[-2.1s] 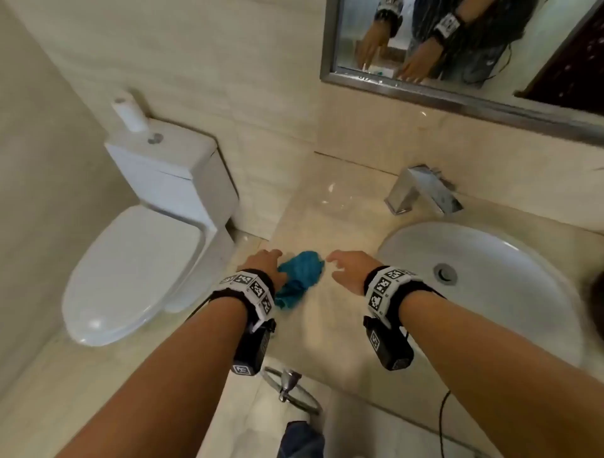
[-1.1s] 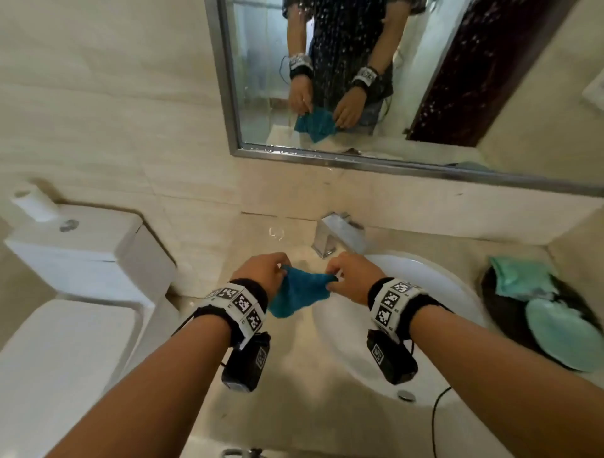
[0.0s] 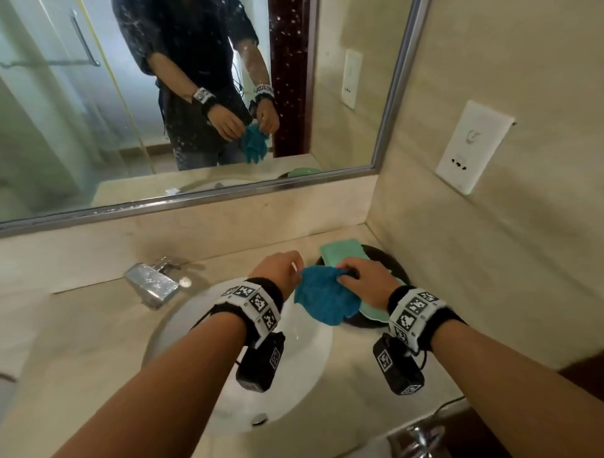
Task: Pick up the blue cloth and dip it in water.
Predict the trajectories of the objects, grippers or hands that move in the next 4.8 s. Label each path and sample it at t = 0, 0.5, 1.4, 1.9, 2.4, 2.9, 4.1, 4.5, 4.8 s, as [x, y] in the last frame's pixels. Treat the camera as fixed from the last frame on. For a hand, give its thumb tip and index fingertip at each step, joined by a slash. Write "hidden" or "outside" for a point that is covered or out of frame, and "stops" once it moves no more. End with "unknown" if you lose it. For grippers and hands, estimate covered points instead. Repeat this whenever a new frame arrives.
blue cloth: [326, 295] [371, 289] [414, 274] [420, 292] [423, 292] [412, 260] [405, 256] [414, 270] [422, 276]
green apple-shaped dish: [377, 308] [377, 308] [377, 308] [379, 294] [378, 296] [376, 276] [365, 268] [368, 286] [371, 295]
left hand: [299, 272]/[301, 269] [361, 267]/[366, 265] [362, 259]/[362, 259] [356, 297]/[352, 287] [352, 298]/[355, 287] [347, 276]/[349, 263] [333, 271]/[337, 256] [338, 288]/[341, 275] [345, 296]/[347, 283]
right hand: [340, 276]/[334, 273] [382, 287]/[376, 270] [408, 247]/[406, 237] [416, 275]/[414, 269] [419, 279]/[416, 273] [408, 261]/[408, 244] [403, 242]/[403, 232] [414, 256]/[415, 246] [422, 263]/[424, 253]

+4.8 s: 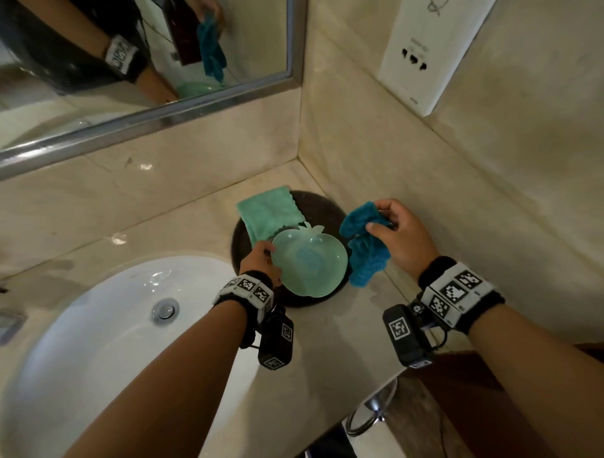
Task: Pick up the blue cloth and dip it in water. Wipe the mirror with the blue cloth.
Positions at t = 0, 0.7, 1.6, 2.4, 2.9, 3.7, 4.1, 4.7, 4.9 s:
blue cloth: [365, 244] [360, 243] [87, 293] hidden hidden hidden hidden hidden hidden
green apple-shaped dish: [309, 262] [321, 269] [321, 269] hidden hidden hidden hidden hidden hidden
left hand: [276, 271]/[276, 252] [278, 258]/[271, 245] [30, 240]/[17, 239] unknown
right hand: [365, 224]/[366, 211] [356, 222]/[356, 208] [65, 268]/[21, 223] unknown

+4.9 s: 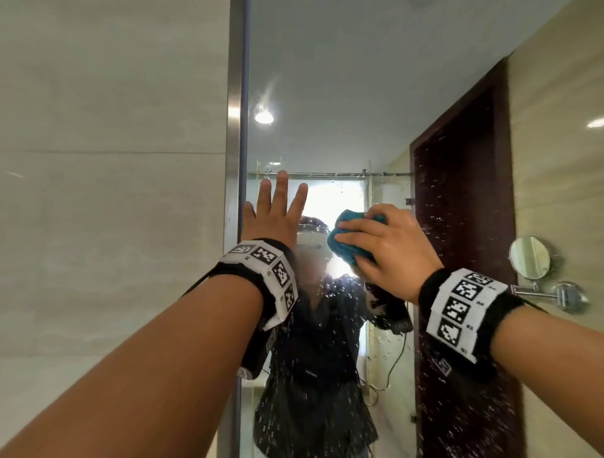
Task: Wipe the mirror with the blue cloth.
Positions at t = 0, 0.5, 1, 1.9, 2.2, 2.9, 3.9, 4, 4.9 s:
blue cloth: [346, 237] [340, 212] [351, 176] [359, 153] [319, 226] [412, 187] [357, 136] [362, 116] [308, 112]
left hand: [312, 277]/[301, 181] [314, 280]/[302, 181] [313, 280]/[302, 183] [314, 280]/[301, 182] [314, 280]/[301, 183] [317, 282]/[301, 183] [317, 215]/[283, 126] stops
right hand: [356, 259]/[339, 237] [346, 229]/[332, 212] [359, 185]/[342, 167] [366, 157]/[350, 139] [332, 255]/[311, 226] [427, 191]/[407, 176] [366, 148]/[347, 134] [377, 118]/[357, 105] [309, 125]/[302, 113]

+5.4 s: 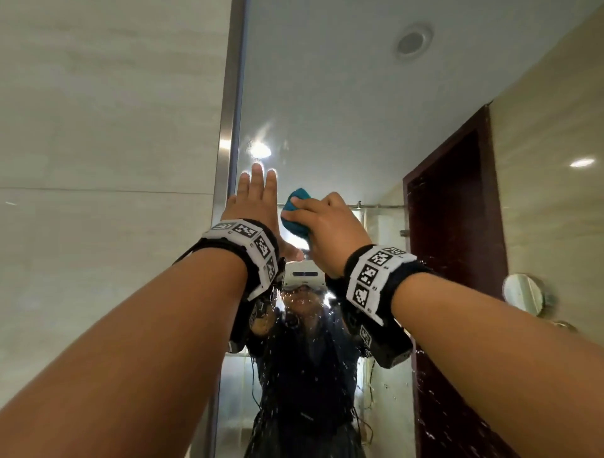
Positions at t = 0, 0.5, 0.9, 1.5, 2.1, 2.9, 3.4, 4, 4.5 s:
blue cloth: [295, 212] [342, 237] [354, 236] [316, 301] [317, 338] [341, 269] [353, 320] [348, 374] [332, 411]
left hand: [305, 254]/[268, 168] [303, 258]/[274, 181] [293, 350]/[285, 249] [291, 355]/[282, 250] [293, 360]/[283, 250] [292, 360]/[284, 251] [293, 404]/[298, 298] [296, 452]/[296, 328] [297, 454]/[295, 330]
right hand: [303, 240]/[283, 215] [352, 259]/[332, 236] [362, 256]/[344, 235] [326, 331]/[302, 302] [337, 367]/[307, 346] [343, 290]/[332, 264] [365, 352]/[345, 317] [368, 404]/[342, 376] [350, 457]/[324, 414]

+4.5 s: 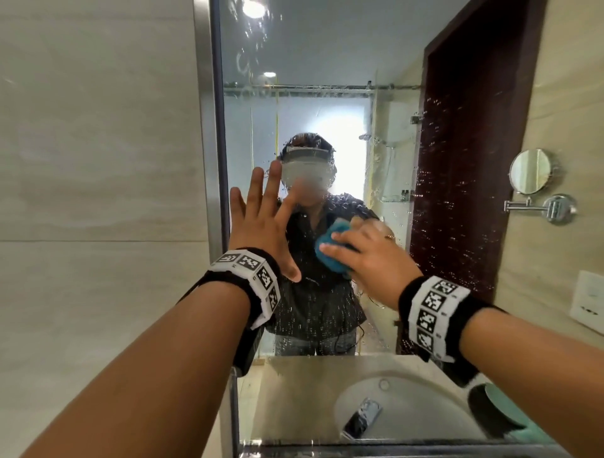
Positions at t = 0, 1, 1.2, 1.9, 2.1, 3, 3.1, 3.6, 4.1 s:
blue cloth: [333, 247] [330, 230] [336, 245] [372, 242] [400, 205] [312, 302] [318, 317] [320, 349] [357, 301]
left hand: [303, 277]/[299, 175] [303, 277]/[297, 174] [304, 277]/[298, 175] [304, 279]/[299, 177] [304, 278]/[299, 178] [298, 341]/[284, 253] [298, 339]/[284, 253] [299, 342]/[285, 256] [300, 344]/[284, 256]
right hand: [347, 279]/[326, 248] [341, 257]/[322, 231] [349, 270]/[328, 248] [379, 271]/[365, 239] [405, 216]/[399, 187] [314, 317]/[307, 303] [322, 325]/[316, 318] [332, 370]/[316, 354] [361, 323]/[350, 297]

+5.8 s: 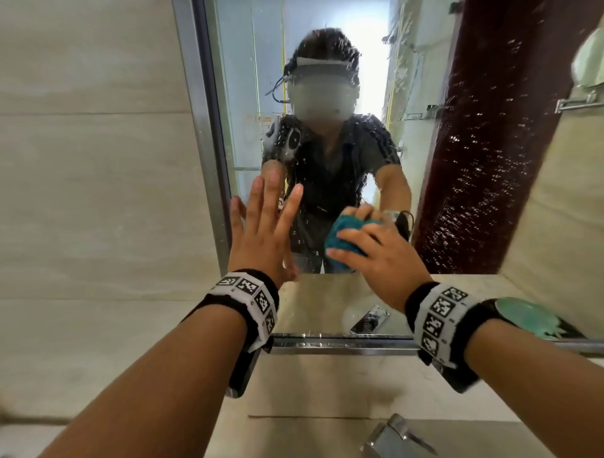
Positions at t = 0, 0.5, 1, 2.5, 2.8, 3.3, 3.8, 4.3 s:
blue cloth: hidden [339, 271] [320, 254] [376, 311] [366, 323] [429, 112] [421, 53] [426, 29]
left hand: [301, 278]/[292, 185] [302, 272]/[292, 186] [303, 273]/[291, 186] [303, 278]/[293, 188] [303, 275]/[294, 189] [329, 211]/[300, 113] [374, 98]/outside [382, 65]/outside

